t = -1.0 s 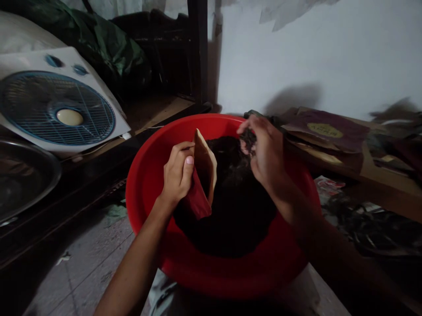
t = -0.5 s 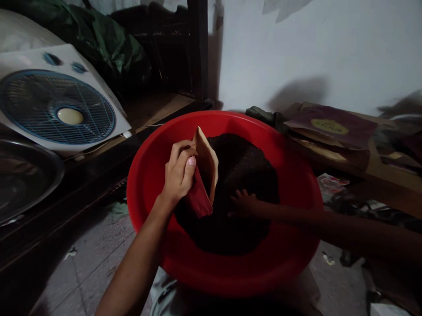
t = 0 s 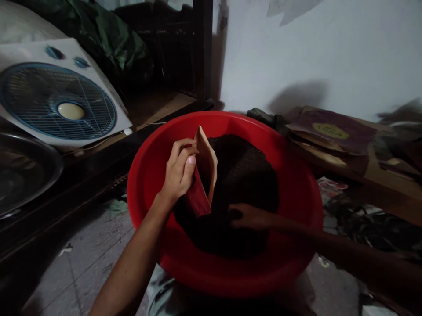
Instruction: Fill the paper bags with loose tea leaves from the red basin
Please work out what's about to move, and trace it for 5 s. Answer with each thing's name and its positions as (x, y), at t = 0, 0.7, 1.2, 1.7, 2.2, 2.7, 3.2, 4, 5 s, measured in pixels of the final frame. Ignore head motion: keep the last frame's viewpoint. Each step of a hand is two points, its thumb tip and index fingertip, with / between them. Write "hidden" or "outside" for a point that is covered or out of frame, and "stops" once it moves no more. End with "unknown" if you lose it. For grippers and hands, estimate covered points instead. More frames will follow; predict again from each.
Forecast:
red paper bag with tan lining: (202, 174) (207, 174) (203, 173) (202, 174) (209, 177) (216, 187) (205, 174) (193, 171) (198, 173)
left hand: (193, 158)/(200, 153) (196, 163)/(204, 153) (189, 165)/(196, 162) (187, 163)/(196, 155) (197, 164)/(208, 153) (206, 168)/(209, 165) (187, 163)/(193, 164) (170, 157)/(177, 158) (181, 158)/(186, 156)
right hand: (231, 222)/(227, 214) (244, 130)/(236, 127) (238, 231)/(236, 202) unknown

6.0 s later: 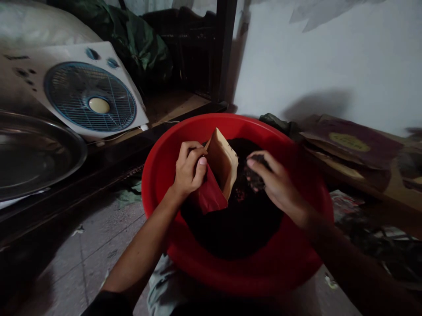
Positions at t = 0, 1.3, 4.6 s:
right hand: (249, 160)/(248, 159) (247, 232)/(237, 208) unknown

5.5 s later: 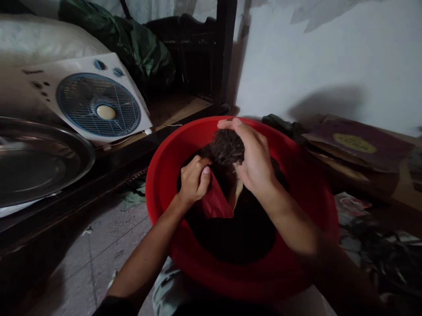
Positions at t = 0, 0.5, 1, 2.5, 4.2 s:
red paper bag with tan lining: (219, 189) (212, 176) stops
left hand: (206, 169)/(213, 165) (195, 160)/(201, 161) (196, 160)/(203, 161) (198, 160)/(205, 160) (194, 158)/(199, 159)

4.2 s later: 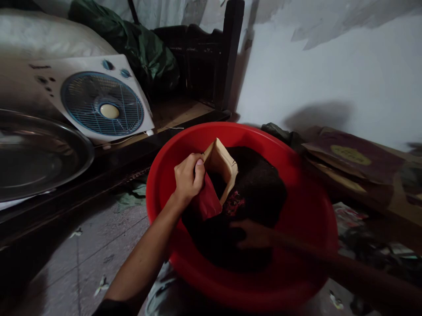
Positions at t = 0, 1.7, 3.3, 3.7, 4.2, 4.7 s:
right hand: (234, 237)/(229, 230) (242, 244)/(234, 233) (227, 200)/(228, 196) (242, 124)/(236, 127) unknown

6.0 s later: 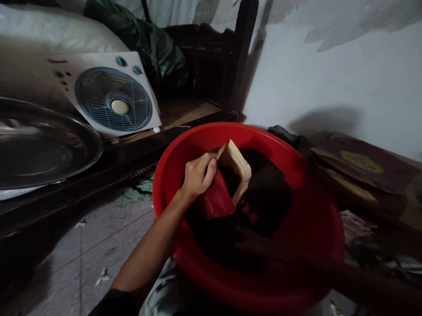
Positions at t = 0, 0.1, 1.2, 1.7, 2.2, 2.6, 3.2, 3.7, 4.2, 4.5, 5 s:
red paper bag with tan lining: (227, 182) (227, 181) (228, 190) (213, 175) (213, 174) (220, 178) (218, 179) (221, 179) (223, 180) (223, 182) (221, 179)
left hand: (214, 160)/(218, 161) (214, 160)/(218, 161) (219, 166)/(224, 164) (199, 153)/(202, 158) (196, 153)/(200, 157) (207, 158)/(210, 161) (205, 156)/(208, 161) (207, 156)/(210, 160) stops
right hand: (229, 246)/(229, 227) (229, 249)/(226, 230) (230, 156)/(224, 156) (239, 207)/(244, 193) unknown

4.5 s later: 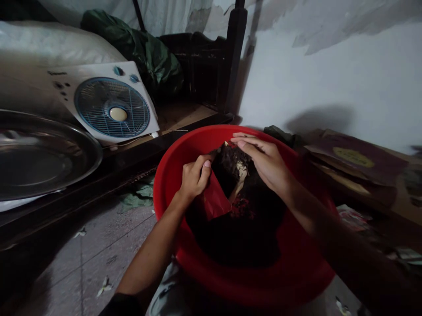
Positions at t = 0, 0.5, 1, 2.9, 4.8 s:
red paper bag with tan lining: (222, 183) (220, 180) (221, 179) (207, 179) (248, 177)
left hand: (209, 162)/(213, 162) (207, 160)/(211, 162) (207, 160)/(210, 162) (175, 156)/(185, 172) (227, 164)/(218, 168)
right hand: (242, 141)/(234, 137) (239, 225)/(238, 214) (233, 221)/(234, 217) (237, 233)/(231, 224) unknown

